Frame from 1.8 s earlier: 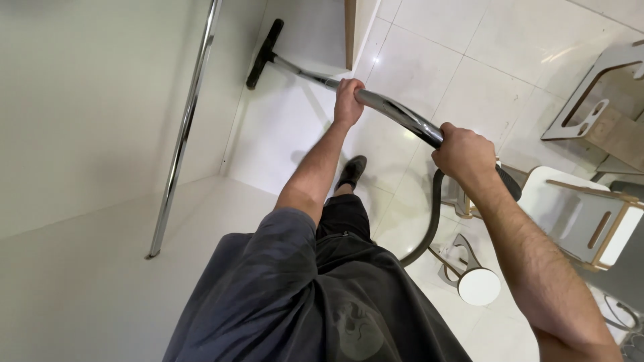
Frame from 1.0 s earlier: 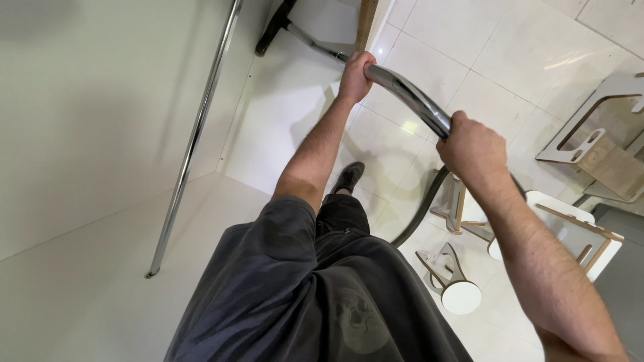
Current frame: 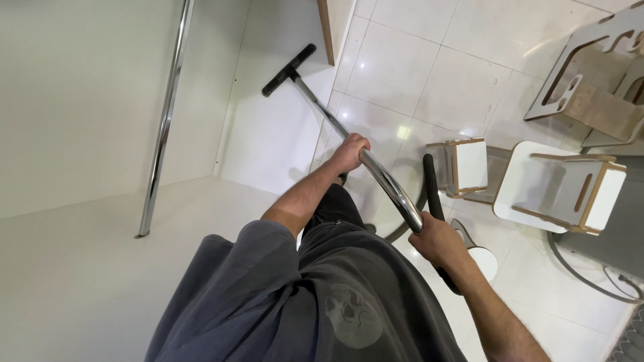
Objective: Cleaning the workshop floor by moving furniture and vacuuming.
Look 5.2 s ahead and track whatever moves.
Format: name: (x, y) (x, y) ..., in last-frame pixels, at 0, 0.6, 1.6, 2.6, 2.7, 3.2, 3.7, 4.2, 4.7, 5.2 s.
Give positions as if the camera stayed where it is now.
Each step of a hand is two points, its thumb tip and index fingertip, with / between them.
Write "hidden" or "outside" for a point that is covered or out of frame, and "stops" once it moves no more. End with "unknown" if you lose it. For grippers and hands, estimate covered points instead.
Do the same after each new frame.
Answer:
chrome vacuum wand with black floor head and hose: (366, 159) (381, 193) (350, 126) outside (300, 13) (302, 61) (305, 51) (330, 97) (330, 143) (334, 190)
left hand: (367, 154)/(370, 151) (383, 186)/(387, 184) (355, 124)/(358, 120) outside (300, 12)/(306, 15) (307, 90)/(311, 69) (325, 66)/(317, 63) (343, 115)/(330, 102) (341, 157)/(330, 138) (338, 202)/(331, 180)
right hand: (412, 236)/(422, 230) (417, 289)/(427, 281) (401, 199)/(411, 190) (380, 6)/outside (370, 38)/(368, 28) (375, 135)/(372, 128) (386, 126)/(382, 113) (382, 196)/(383, 185) (343, 250)/(349, 239) (352, 305)/(358, 295)

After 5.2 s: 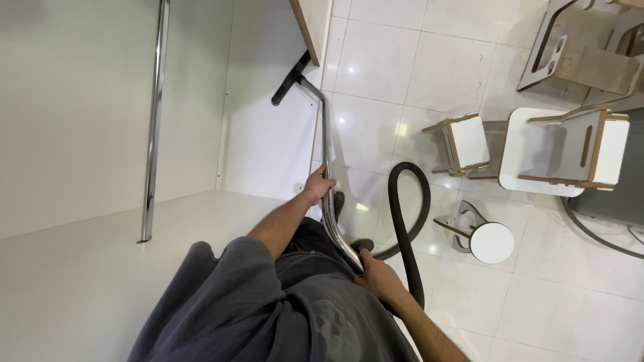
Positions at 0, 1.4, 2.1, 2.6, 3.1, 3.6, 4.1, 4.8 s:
chrome vacuum wand with black floor head and hose: (327, 169) (409, 86) outside outside outside outside outside outside
left hand: (334, 182)/(325, 164) (433, 98)/(423, 99) (476, 4)/(444, 21) outside outside outside outside outside
right hand: (359, 278)/(364, 267) (544, 164)/(539, 154) (619, 29)/(615, 17) outside outside outside outside outside

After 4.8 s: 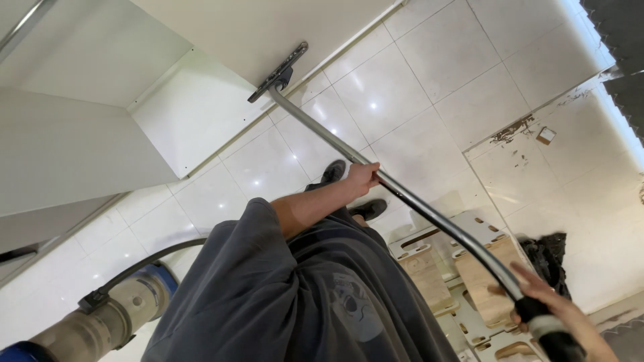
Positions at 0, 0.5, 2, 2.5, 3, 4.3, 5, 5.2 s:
chrome vacuum wand with black floor head and hose: (380, 177) (357, 152) (297, 134) (289, 104) (278, 67) outside (416, 81) (415, 84)
left hand: (379, 165)/(375, 169) (358, 136)/(355, 138) (288, 136)/(288, 127) unknown
right hand: (517, 283)/(506, 280) (452, 255)/(460, 239) unknown

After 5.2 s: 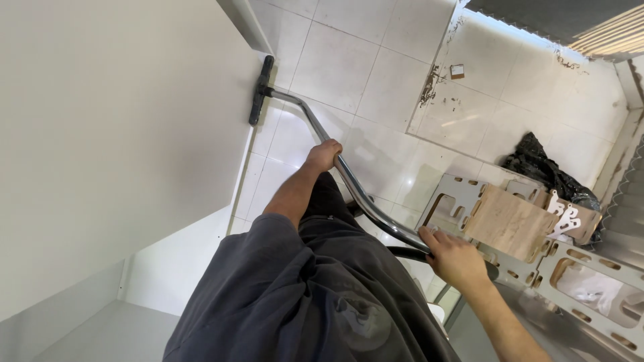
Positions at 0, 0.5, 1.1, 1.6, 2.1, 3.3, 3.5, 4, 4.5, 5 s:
chrome vacuum wand with black floor head and hose: (337, 161) (348, 152) (340, 184) (349, 164) (384, 176) (272, 304) (278, 340) outside outside outside
left hand: (336, 160)/(340, 153) (347, 145)/(348, 145) (339, 182)/(344, 178) (360, 185)/(361, 172) (382, 195)/(392, 190) (273, 330)/(279, 326) (273, 361)/(281, 360) outside outside outside
right hand: (430, 259)/(424, 232) (446, 230)/(435, 204) (451, 270)/(438, 239) (434, 243)/(424, 224) (434, 290)/(435, 271) outside outside outside outside outside

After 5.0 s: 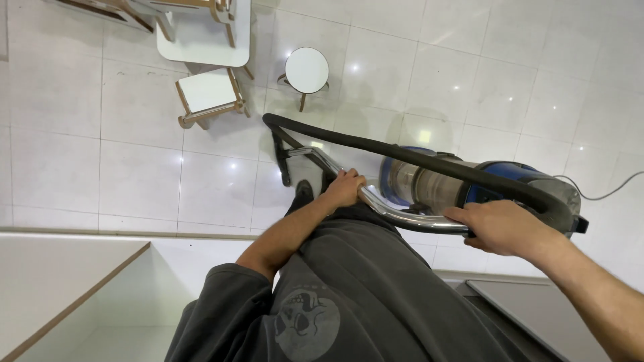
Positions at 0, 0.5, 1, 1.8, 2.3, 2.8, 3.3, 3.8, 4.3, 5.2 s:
chrome vacuum wand with black floor head and hose: (360, 189) (417, 164) (495, 123) (475, 87) (531, 134) (506, 144) (496, 138) (502, 131) stops
left hand: (361, 195)/(365, 185) (412, 166)/(424, 162) (520, 128)/(523, 117) (483, 86)/(483, 80) (546, 136)/(556, 129) (526, 178)/(538, 177) (505, 166)/(526, 157) (398, 143)/(399, 127) (297, 193)/(291, 179) (239, 187)/(233, 185)
right hand: (468, 243)/(445, 217) (502, 236)/(502, 210) outside outside (632, 178)/(636, 158) (561, 229)/(573, 218) (532, 214)/(554, 203) (499, 204)/(509, 189) (511, 197)/(517, 189) (320, 106)/(328, 96)

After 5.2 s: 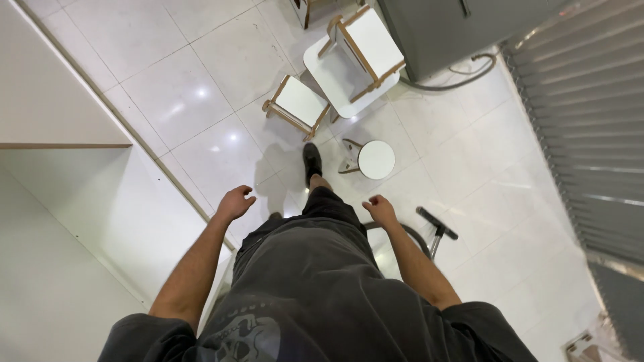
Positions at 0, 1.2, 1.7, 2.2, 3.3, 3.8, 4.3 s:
small white plywood child's chair: (298, 105) (292, 105) (241, 158) (148, 270) (145, 297) (137, 300) (137, 300)
larger white plywood child's chair: (364, 48) (371, 55) (374, 55) (292, 114) (245, 202) (231, 197) (164, 203)
left hand: (255, 201)/(251, 192) (297, 117)/(288, 125) (241, 180)/(238, 181) (159, 285)/(158, 288) (146, 325)/(148, 326) (162, 265)/(166, 270) (163, 231)/(172, 230)
right hand: (362, 206)/(371, 203) (363, 62)/(366, 53) (371, 43)/(382, 49) (279, 132)/(286, 128) (227, 219)/(229, 210) (220, 213)/(226, 208) (183, 233)/(163, 230)

